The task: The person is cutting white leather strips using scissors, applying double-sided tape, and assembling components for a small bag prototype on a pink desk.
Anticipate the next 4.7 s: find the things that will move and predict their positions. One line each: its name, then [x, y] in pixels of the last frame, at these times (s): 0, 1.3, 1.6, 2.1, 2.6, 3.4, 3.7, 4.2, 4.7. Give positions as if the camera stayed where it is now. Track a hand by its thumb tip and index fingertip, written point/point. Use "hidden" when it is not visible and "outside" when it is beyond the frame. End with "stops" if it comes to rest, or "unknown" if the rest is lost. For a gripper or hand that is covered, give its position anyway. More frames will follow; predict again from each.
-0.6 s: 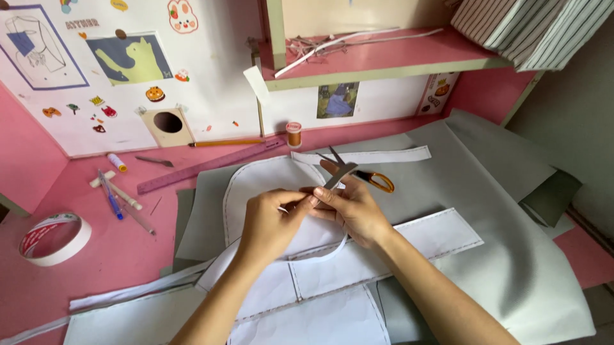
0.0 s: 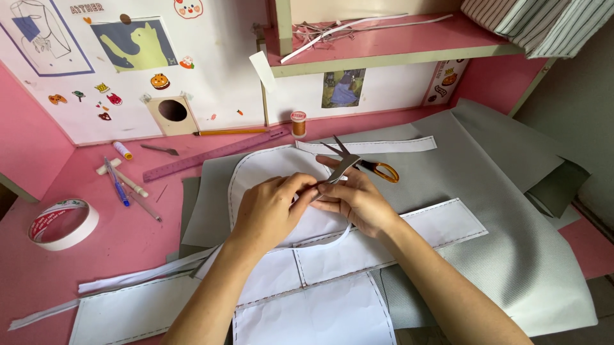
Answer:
gray leather strip: [342, 169] [302, 167] [307, 167] [291, 183] stops
orange-handled scissors: [362, 163] [362, 163] [362, 163] [349, 166] [400, 125] [355, 147] [320, 174] [317, 184] [314, 189]
small white piece of double-sided tape: [263, 71] [263, 71] [263, 71] [263, 71] [263, 71] [284, 119] [279, 145] [286, 149] [284, 148]
left hand: [310, 192]/[311, 188] [254, 178]/[261, 169] [236, 178]/[243, 171] [175, 165]/[173, 157] [243, 88]/[242, 82] [280, 118]/[280, 115] [276, 142]/[273, 149] [281, 145]/[283, 153] [278, 144]/[281, 150]
right hand: [319, 187]/[318, 159] [374, 147]/[384, 147] [382, 151]/[407, 146] [364, 188]/[365, 160] [394, 156]/[409, 137] [347, 175]/[326, 153] [321, 204]/[301, 177] [310, 211]/[302, 176] [304, 214]/[298, 178]

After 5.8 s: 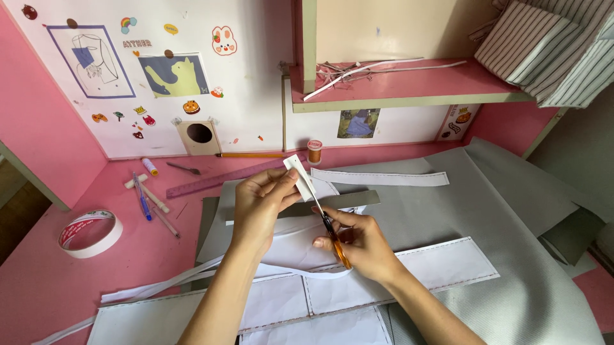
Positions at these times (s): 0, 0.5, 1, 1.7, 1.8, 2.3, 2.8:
small white piece of double-sided tape: [299, 177] [294, 172] [301, 175] [318, 189] stops
left hand: [299, 170]/[299, 175] [290, 169]/[292, 175] [299, 171]/[300, 175] [319, 180]/[318, 185] [319, 180]/[318, 186] [319, 181]/[317, 188] [313, 182]/[310, 191]

